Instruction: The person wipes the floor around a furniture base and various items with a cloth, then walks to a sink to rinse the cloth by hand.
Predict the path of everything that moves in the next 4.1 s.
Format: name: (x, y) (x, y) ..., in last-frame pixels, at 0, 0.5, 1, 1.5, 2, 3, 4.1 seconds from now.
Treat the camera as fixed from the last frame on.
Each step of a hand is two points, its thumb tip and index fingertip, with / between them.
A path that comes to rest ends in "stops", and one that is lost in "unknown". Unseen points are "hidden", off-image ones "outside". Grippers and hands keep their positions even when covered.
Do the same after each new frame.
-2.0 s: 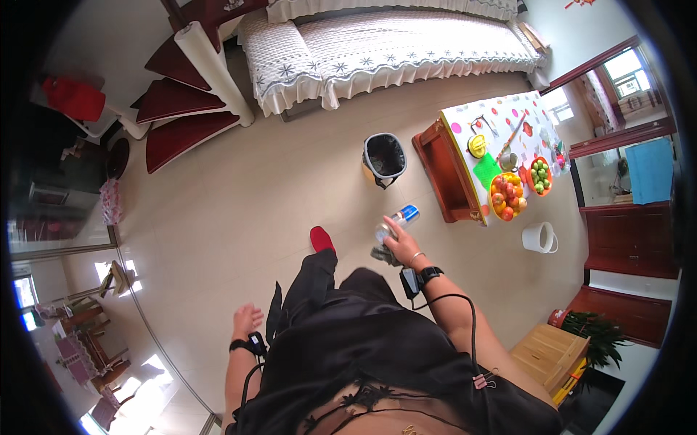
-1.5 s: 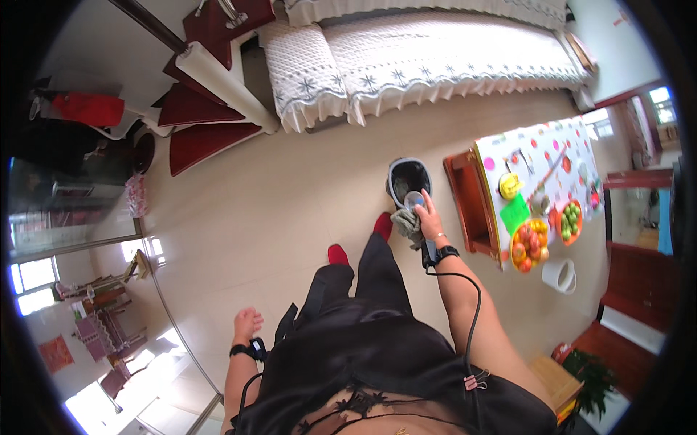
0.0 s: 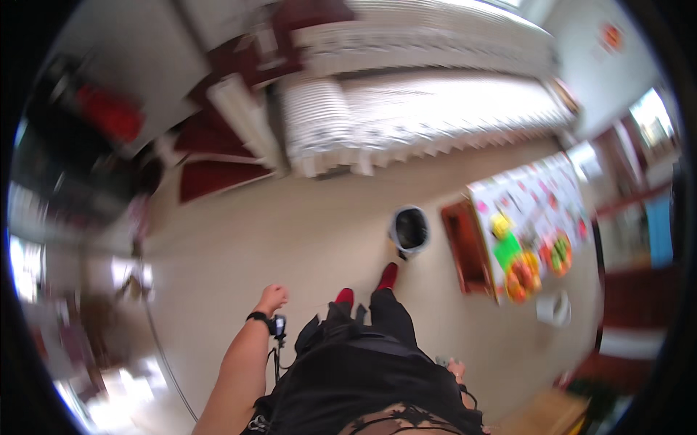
gray cleaning cloth: (442, 362) (391, 412) (405, 428) (455, 422) (487, 411) (563, 378) (593, 315)
red-brown wooden door with lever handle: (612, 373) (612, 373) (612, 373) (612, 373) (612, 373) (612, 373) (598, 383)
left hand: (285, 290)/(287, 294) (320, 273)/(312, 271) (437, 314)/(429, 309) (467, 301)/(467, 294) (573, 313)/(569, 312) (617, 305)/(614, 304) (606, 386)/(605, 388)
right hand: (449, 354)/(453, 357) (409, 415)/(401, 419) (415, 430)/(405, 431) (463, 425)/(454, 425) (491, 412)/(485, 413) (565, 380)/(561, 380) (592, 320)/(589, 316)

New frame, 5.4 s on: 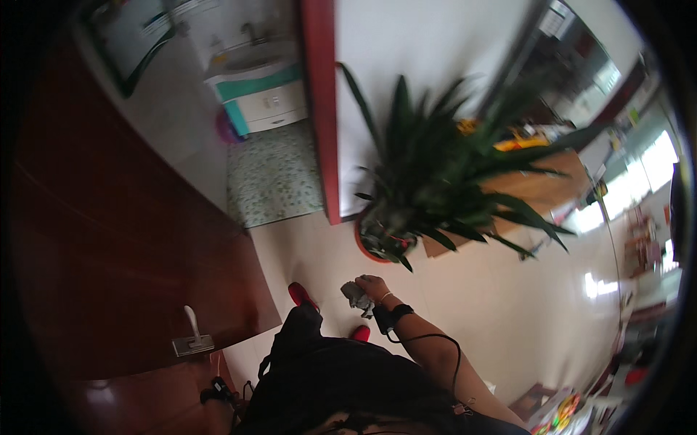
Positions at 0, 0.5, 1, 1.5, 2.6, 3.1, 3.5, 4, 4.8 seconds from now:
gray cleaning cloth: (356, 297) (288, 232) (290, 147) (269, 61) (255, 79) (261, 78) (267, 79) (258, 76) (266, 78)
left hand: (202, 347)/(197, 352) (197, 372)/(196, 380) (221, 307)/(219, 314) (207, 149)/(207, 154) (251, 79)/(258, 80) (262, 75)/(266, 77) (266, 75)/(266, 79) (240, 77)/(241, 82) (260, 72)/(266, 78)
right hand: (355, 284)/(353, 282) (289, 224)/(283, 218) (290, 142)/(288, 139) (278, 52)/(276, 53) (252, 77)/(257, 76) (258, 69)/(262, 74) (269, 73)/(272, 76) (272, 70)/(272, 68) (267, 73)/(271, 75)

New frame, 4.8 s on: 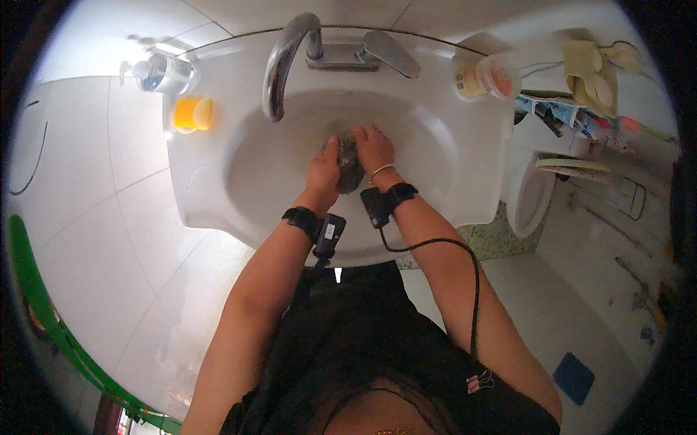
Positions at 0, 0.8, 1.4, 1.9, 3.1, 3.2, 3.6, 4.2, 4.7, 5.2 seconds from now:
gray cleaning cloth: (347, 163) (339, 161) (334, 138) (336, 147) (329, 148) (323, 152) (343, 164) (317, 150) (334, 147) (335, 143)
left hand: (334, 141)/(346, 145) (342, 141)/(344, 138) (320, 152)/(320, 152) (291, 152)/(284, 144) (323, 135)/(335, 137) (312, 129)/(326, 132) (333, 133)/(344, 145) (304, 132)/(315, 131) (313, 140)/(308, 134) (332, 157)/(332, 135)
right hand: (352, 135)/(360, 140) (332, 131)/(338, 140) (353, 138)/(365, 139) (379, 140)/(394, 138) (325, 153)/(329, 146) (316, 164)/(321, 152) (342, 128)/(350, 141) (311, 161)/(313, 158) (358, 131)/(365, 124) (345, 154)/(339, 131)

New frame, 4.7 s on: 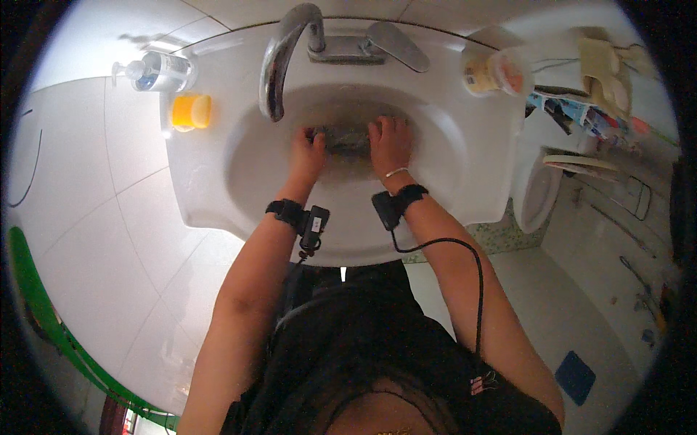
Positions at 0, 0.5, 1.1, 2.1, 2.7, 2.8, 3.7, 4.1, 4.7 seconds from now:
gray cleaning cloth: (345, 141) (346, 137) (337, 147) (342, 141) (353, 159) (355, 161) (341, 158) (346, 144) (337, 137)
left hand: (323, 134)/(318, 128) (343, 152)/(343, 130) (326, 127)/(340, 128) (325, 149)/(313, 134) (341, 135)/(353, 139) (343, 137)/(352, 140) (340, 136)/(347, 142) (334, 156)/(331, 128) (325, 138)/(328, 132)
right hand: (370, 126)/(378, 119) (356, 149)/(350, 125) (327, 145)/(341, 134) (359, 151)/(362, 130) (353, 126)/(358, 139) (354, 127)/(360, 139) (344, 119)/(348, 127) (353, 160)/(350, 136) (343, 157)/(344, 135)

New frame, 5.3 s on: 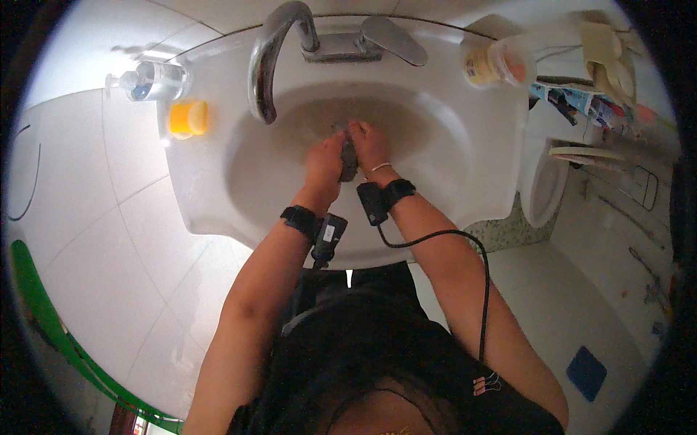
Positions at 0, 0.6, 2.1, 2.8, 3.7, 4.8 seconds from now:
gray cleaning cloth: (347, 156) (348, 139) (339, 156) (340, 153) (344, 149) (321, 165)
left hand: (337, 133)/(349, 142) (341, 153)/(335, 129) (332, 174)/(323, 170) (328, 175)/(326, 176) (314, 166)/(321, 159) (306, 150)/(322, 146)
right hand: (345, 124)/(351, 131) (361, 150)/(356, 130) (483, 95)/(489, 71) (495, 98)/(494, 79) (472, 75)/(482, 73) (343, 160)/(334, 151)

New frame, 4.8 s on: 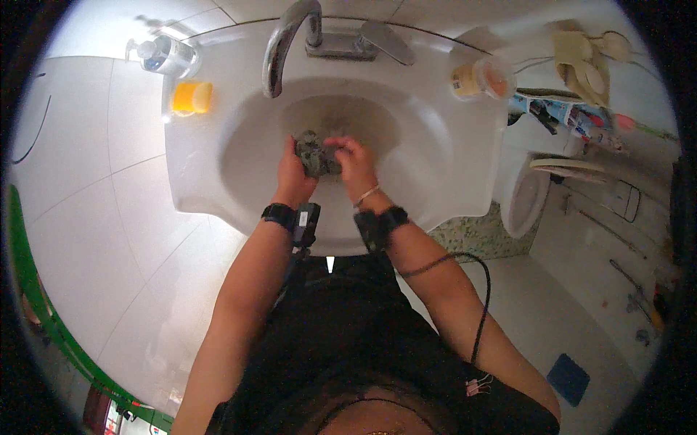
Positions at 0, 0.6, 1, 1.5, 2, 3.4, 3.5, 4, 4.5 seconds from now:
gray cleaning cloth: (316, 154) (354, 169) (341, 164) (354, 152) (343, 145) (351, 168) (327, 170) (327, 157) (357, 152)
left hand: (303, 139)/(318, 138) (349, 139)/(353, 138) (346, 140)/(356, 139) (342, 126)/(350, 131) (324, 127)/(347, 126) (344, 138)/(353, 138) (353, 151)/(357, 144) (332, 151)/(326, 136) (350, 133)/(358, 140)
right hand: (337, 151)/(330, 143) (344, 132)/(338, 120) (349, 126)/(342, 119) (363, 136)/(357, 142) (348, 145)/(350, 134) (340, 133)/(337, 127) (336, 137)/(333, 129) (321, 132)/(330, 137) (352, 118)/(359, 129)

